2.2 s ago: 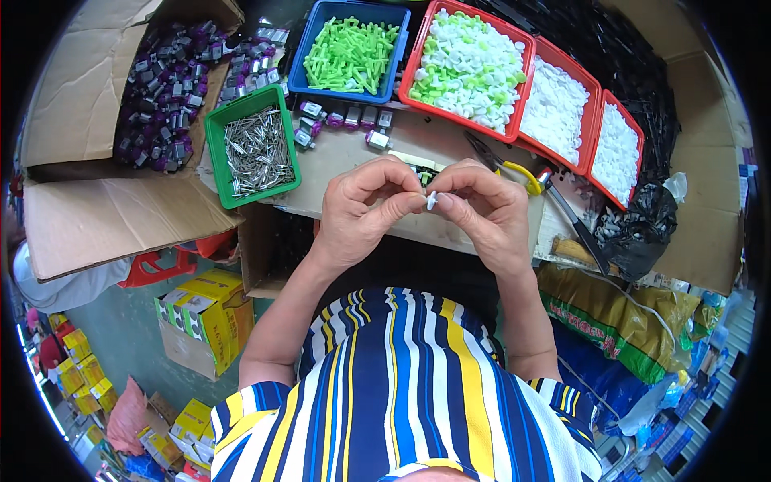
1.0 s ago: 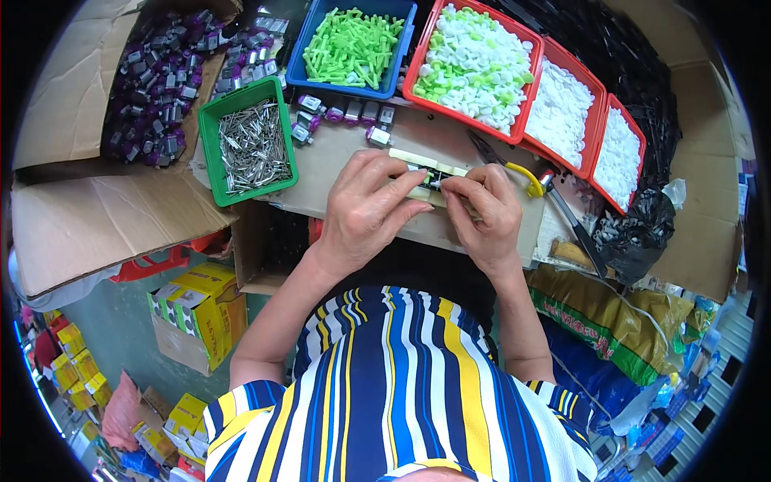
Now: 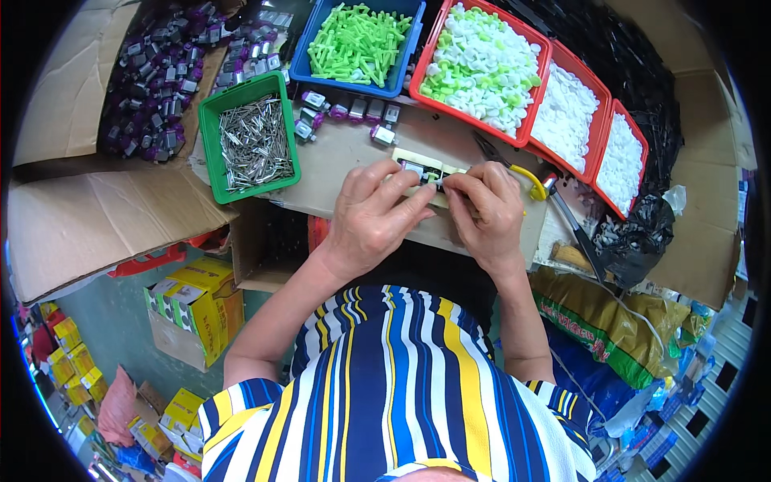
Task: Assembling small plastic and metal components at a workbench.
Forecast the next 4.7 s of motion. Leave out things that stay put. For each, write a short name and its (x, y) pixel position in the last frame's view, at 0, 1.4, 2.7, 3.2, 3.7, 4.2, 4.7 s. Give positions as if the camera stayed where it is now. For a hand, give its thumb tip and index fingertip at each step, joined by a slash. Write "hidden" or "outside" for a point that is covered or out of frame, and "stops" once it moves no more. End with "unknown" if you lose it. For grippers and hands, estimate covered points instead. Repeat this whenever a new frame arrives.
small white plastic gear: hidden hidden (591, 154) (477, 178) (462, 191) (464, 183) (460, 183)
left hand: (419, 214)/(429, 184) (415, 209)/(429, 190) (268, 139)/(262, 135) (449, 201)/(449, 199) (445, 198)/(442, 196) (447, 201)/(443, 201) (440, 198)/(437, 196)
right hand: (450, 189)/(452, 181) (484, 180)/(484, 167) (594, 161)/(597, 154) (482, 189)/(486, 178) (472, 192)/(478, 186) (469, 192)/(474, 181) (466, 193)/(473, 189)

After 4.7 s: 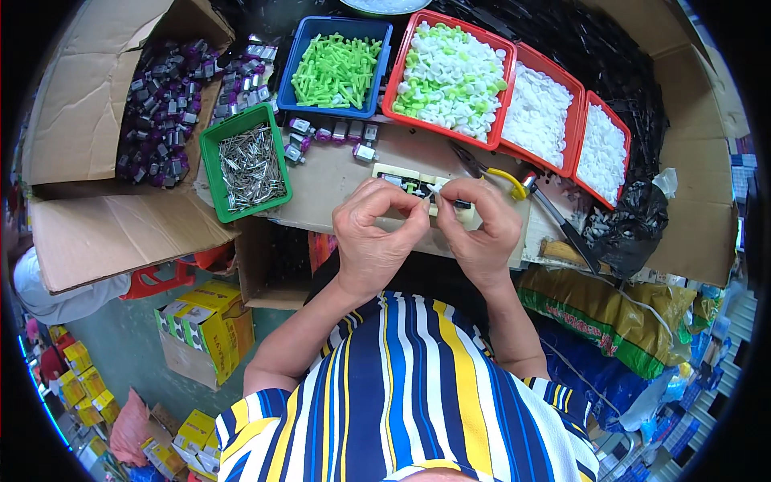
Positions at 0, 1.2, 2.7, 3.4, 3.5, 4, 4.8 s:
small white plastic gear: (436, 189) (438, 192) (433, 214) (434, 214) (438, 209) (426, 194) (426, 192)
thin metal axle pin: (429, 196) (430, 200) (433, 217) (433, 218) (436, 208) (425, 196) (424, 194)
left hand: (419, 205)/(415, 203) (420, 210)/(414, 213) (431, 230)/(431, 203) (436, 234)/(434, 199) (433, 229)/(429, 189) (419, 227)/(421, 205) (411, 224)/(419, 203)
right hand: (443, 198)/(448, 193) (442, 203)/(448, 196) (448, 224)/(450, 212) (443, 224)/(443, 215) (446, 216)/(446, 207) (438, 202)/(438, 193) (444, 199)/(437, 182)

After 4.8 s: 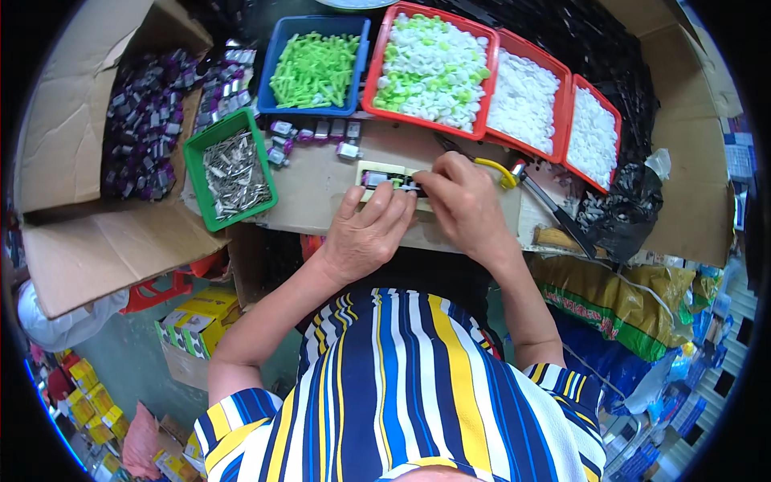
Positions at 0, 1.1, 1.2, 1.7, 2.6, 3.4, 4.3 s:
gray plastic cylinder: hidden hidden hidden (590, 210) (548, 173) (527, 170) (521, 174)
left hand: (398, 220)/(404, 197) (381, 196)/(388, 171) (351, 148)/(352, 126) (309, 71)/(316, 57) (292, 55)/(288, 56) (297, 73)/(291, 68) (301, 29)/(297, 26)
right hand: (429, 192)/(420, 176) (570, 211)/(565, 200) (569, 210)/(566, 198) (584, 209)/(586, 197) (547, 182)/(544, 172) (530, 179)/(526, 164) (524, 183)/(521, 166)

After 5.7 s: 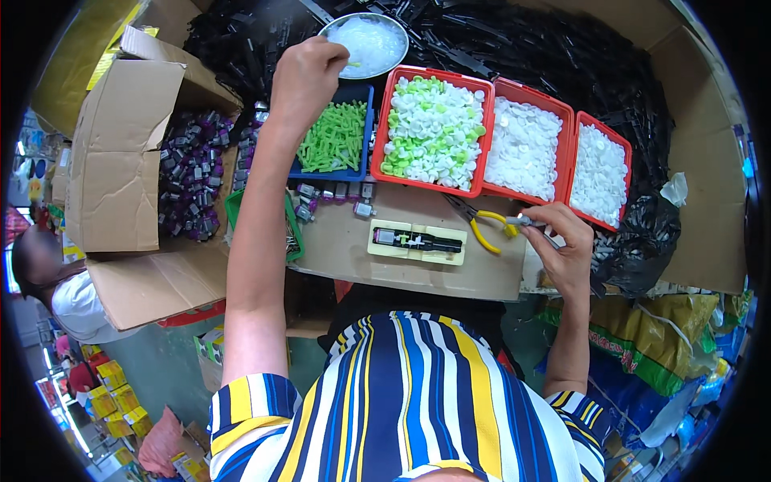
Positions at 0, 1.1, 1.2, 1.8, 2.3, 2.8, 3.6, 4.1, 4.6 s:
green plastic plunger rod: (352, 64) (410, 220) (412, 222) (406, 224) (413, 231) (417, 241) stops
gray plastic cylinder: (520, 221) (435, 220) (434, 222) (424, 228) (436, 236) (443, 244) stops
left hand: (341, 60)/(344, 55) (404, 206)/(409, 200) (408, 211)/(415, 205) (403, 222)/(402, 213) (414, 231)/(413, 218) (409, 258)/(414, 242) (404, 263)/(417, 246) (407, 261)/(416, 247) (412, 260)/(417, 246)
right hand: (526, 230)/(525, 212) (454, 228)/(445, 210) (454, 229)/(444, 212) (445, 241)/(439, 219) (448, 251)/(452, 226) (464, 258)/(466, 237) (457, 256)/(459, 232) stops

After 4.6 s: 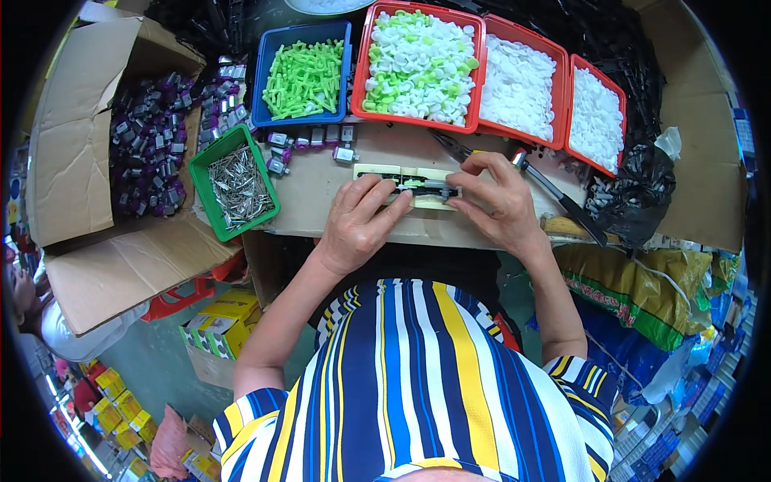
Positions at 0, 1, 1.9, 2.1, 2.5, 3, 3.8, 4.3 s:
left hand: (400, 212)/(406, 195) (411, 188)/(416, 174) (414, 189)/(418, 180) (413, 188)/(419, 177) (391, 201)/(396, 184) (400, 213)/(406, 199) (361, 208)/(370, 195) (384, 138)/(390, 129)
right hand: (456, 201)/(454, 178) (450, 205)/(449, 183) (454, 202)/(455, 187) (454, 201)/(455, 188) (453, 201)/(452, 183) (455, 181)/(450, 158) (570, 13)/(574, 14) (479, 170)/(482, 158)

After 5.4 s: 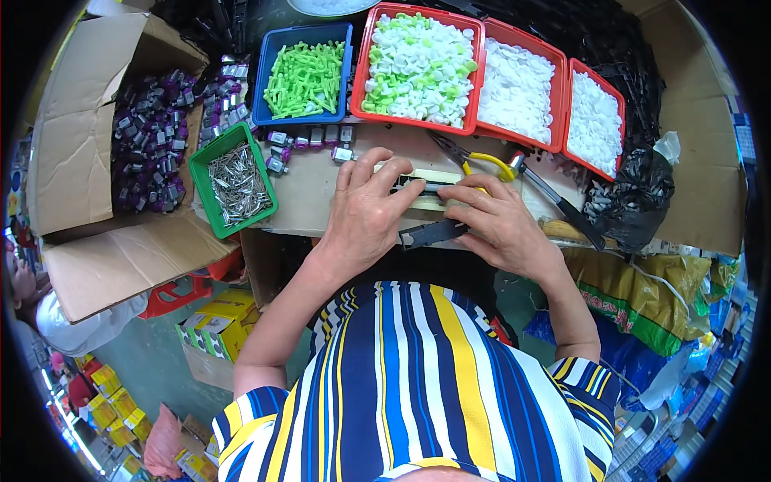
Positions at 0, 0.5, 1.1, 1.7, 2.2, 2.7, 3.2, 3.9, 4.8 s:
long black plastic housing cover: (431, 233) (432, 187) (399, 184) (407, 184) (410, 185) (411, 184) (412, 183) (406, 180) (403, 178)
yellow-faced mallet with black grip: (553, 198) (553, 198) (553, 198) (553, 198) (548, 192) (525, 225) (478, 209) (451, 184) (452, 192)
left hand: (390, 203)/(420, 182) (331, 187)/(354, 153) (327, 195)/(345, 166) (391, 210)/(405, 188) (392, 207)/(404, 185) (390, 199)/(407, 184) (395, 204)/(408, 186) (415, 220)/(424, 193) (414, 218)/(426, 195)
right hand: (466, 243)/(452, 214) (458, 208)/(453, 177) (428, 200)/(421, 174) (427, 202)/(420, 174) (551, 196)/(553, 183) (510, 228)/(507, 197) (482, 217)/(472, 182) (453, 197)/(442, 160) (461, 199)/(452, 166)

